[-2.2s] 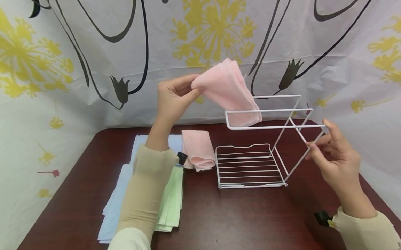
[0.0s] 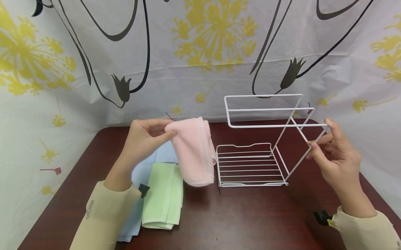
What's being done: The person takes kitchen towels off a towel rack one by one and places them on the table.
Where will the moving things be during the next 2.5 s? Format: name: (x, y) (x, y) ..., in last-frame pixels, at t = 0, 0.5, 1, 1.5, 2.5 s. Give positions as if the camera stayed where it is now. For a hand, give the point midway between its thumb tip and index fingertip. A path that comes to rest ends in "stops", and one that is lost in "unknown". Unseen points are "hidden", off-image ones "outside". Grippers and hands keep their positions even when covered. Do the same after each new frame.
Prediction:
pink folded towel: (194, 150) (197, 173) (203, 200) (201, 194) (199, 192)
left hand: (178, 129) (185, 151) (193, 171) (196, 163) (194, 164)

